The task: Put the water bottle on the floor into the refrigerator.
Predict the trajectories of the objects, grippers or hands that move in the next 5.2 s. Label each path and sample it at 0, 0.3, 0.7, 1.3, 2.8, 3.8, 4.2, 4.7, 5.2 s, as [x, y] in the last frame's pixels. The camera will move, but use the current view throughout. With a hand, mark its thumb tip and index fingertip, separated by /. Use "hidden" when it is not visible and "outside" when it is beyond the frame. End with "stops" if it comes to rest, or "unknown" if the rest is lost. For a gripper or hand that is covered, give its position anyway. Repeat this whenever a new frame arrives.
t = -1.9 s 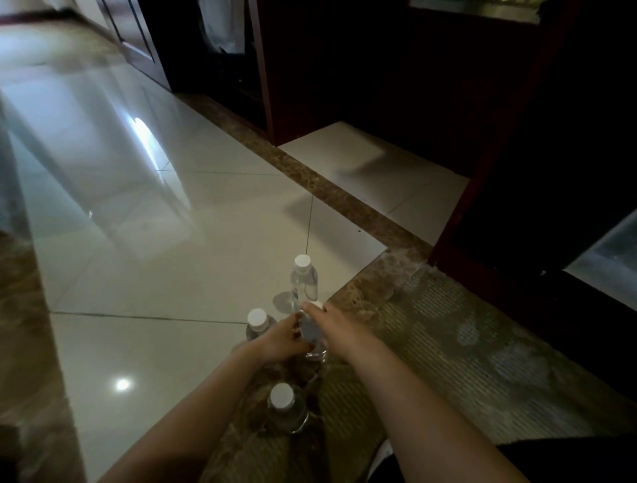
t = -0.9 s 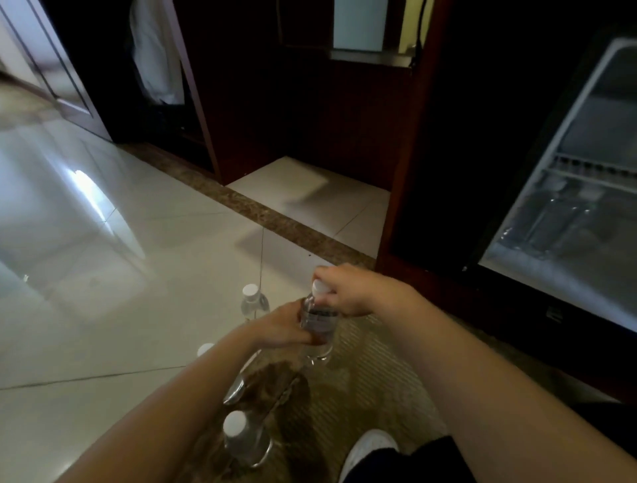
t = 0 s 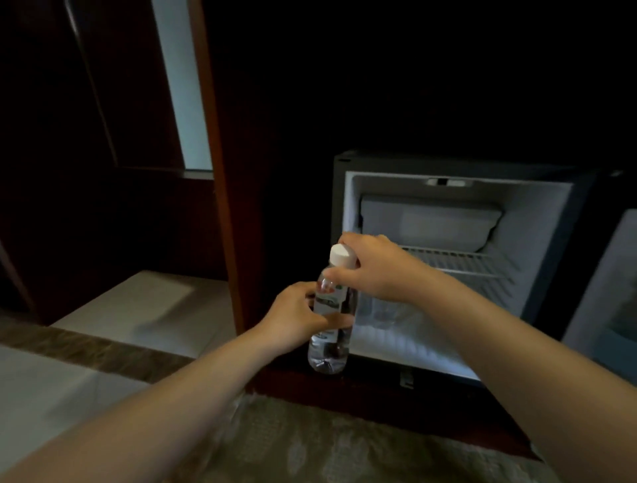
clear water bottle with white cap: [332, 312] [390, 280] [415, 297] [408, 319] [409, 289] stops
left hand: [351, 320]/[343, 302] [409, 286]/[390, 274] [432, 303]/[414, 289] [412, 328]/[403, 318] [392, 298]/[384, 269] [387, 321]/[380, 320] [355, 306]/[341, 305] [236, 329]/[227, 331] outside
right hand: [318, 270]/[337, 262] [377, 241]/[395, 234] [409, 264]/[420, 260] [401, 295]/[408, 286] [412, 295]/[417, 295] [419, 326]/[410, 324] [392, 298]/[383, 297] [278, 315]/[276, 312] outside/[113, 482]

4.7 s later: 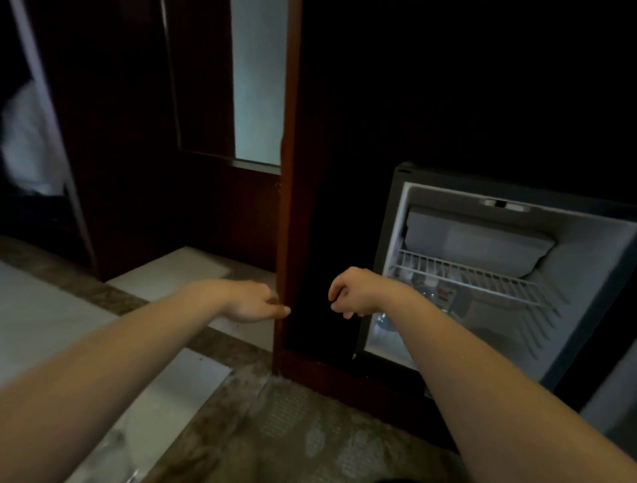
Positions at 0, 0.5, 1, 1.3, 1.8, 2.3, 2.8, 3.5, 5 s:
clear water bottle with white cap: hidden outside outside outside outside [237, 452] [372, 336] [469, 308] [447, 313]
left hand: [294, 309]/[281, 311] [120, 429]/[121, 429] outside outside outside [260, 455]/[254, 424] [390, 342]/[387, 320] [476, 311]/[460, 295] [442, 338]/[443, 321]
right hand: [331, 304]/[327, 301] [175, 429]/[178, 419] outside outside outside [233, 401]/[243, 397] [368, 302]/[381, 294] [473, 273]/[485, 273] [448, 326]/[453, 325]

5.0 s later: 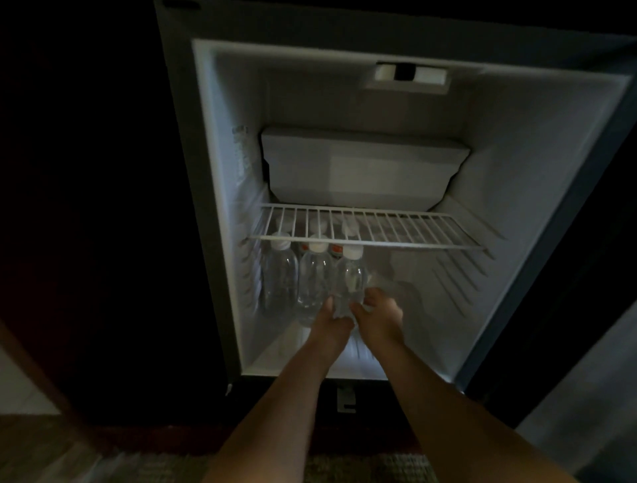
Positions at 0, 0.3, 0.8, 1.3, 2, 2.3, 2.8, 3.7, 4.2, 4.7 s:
left hand: [348, 323]/[347, 295] [347, 320]/[340, 293] [331, 312]/[332, 324] [248, 326]/[231, 352] outside unknown
right hand: [354, 300]/[360, 295] [363, 294]/[356, 290] [364, 307]/[357, 317] [320, 317]/[318, 326] outside unknown

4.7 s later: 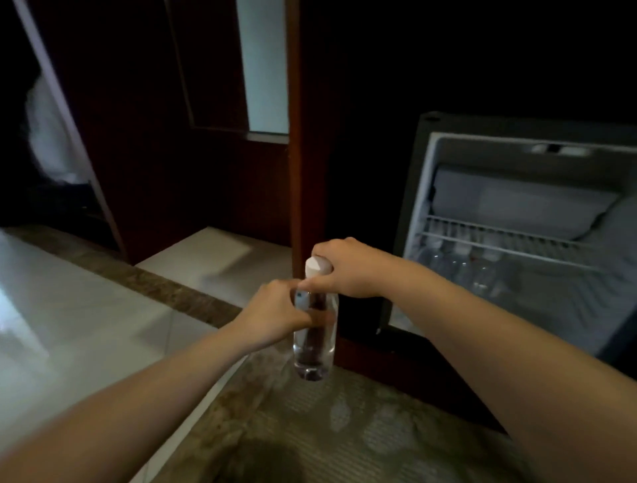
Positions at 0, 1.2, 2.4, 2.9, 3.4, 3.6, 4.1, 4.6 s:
clear water bottle with white cap: [315, 322] [513, 305] [510, 274] stops
left hand: [335, 316]/[324, 303] [484, 293]/[479, 267] [483, 283]/[492, 245] [463, 292]/[473, 253] [460, 292]/[467, 259] [461, 300]/[454, 294] [428, 280]/[412, 282] [314, 271]/[296, 280]
right hand: [293, 284]/[312, 273] [502, 280]/[510, 274] [495, 285]/[516, 278] [511, 292]/[520, 283] [505, 296]/[507, 298] [498, 317]/[492, 320] [466, 279]/[479, 282] [312, 269]/[322, 275]

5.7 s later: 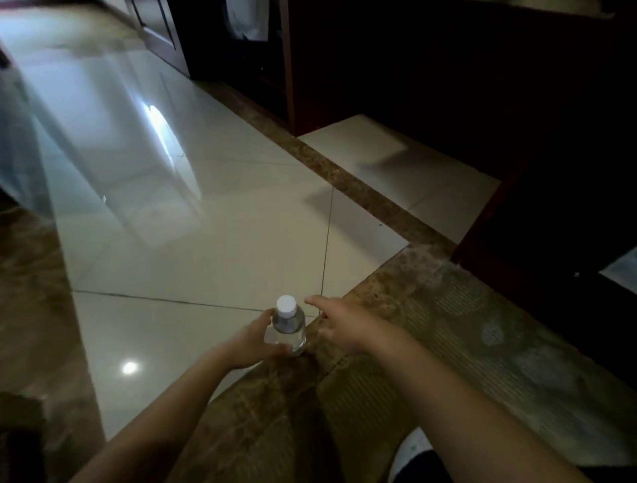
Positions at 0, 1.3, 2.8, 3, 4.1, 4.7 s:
clear water bottle with white cap: [289, 327] [462, 268] outside outside outside outside
left hand: [304, 351]/[285, 311] [464, 276]/[453, 251] outside outside outside outside
right hand: [318, 327]/[302, 294] [453, 232]/[453, 210] outside outside outside outside

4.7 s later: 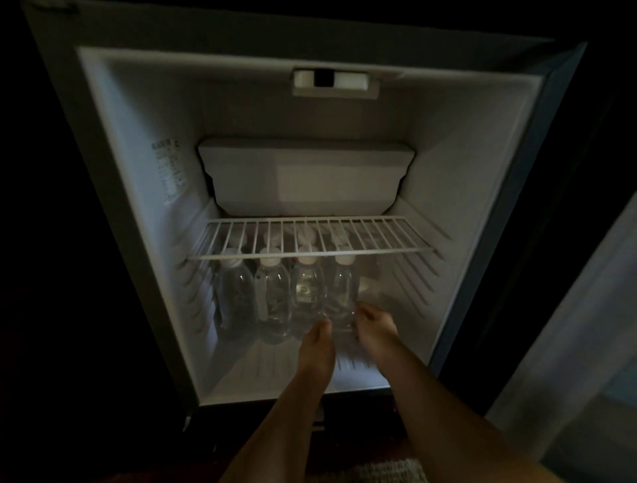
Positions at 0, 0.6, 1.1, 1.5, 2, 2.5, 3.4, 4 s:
left hand: [325, 316]/[332, 319] [331, 305]/[331, 327] [533, 352]/[492, 391] unknown
right hand: [356, 309]/[342, 310] [371, 332]/[362, 334] [551, 367]/[508, 356] unknown

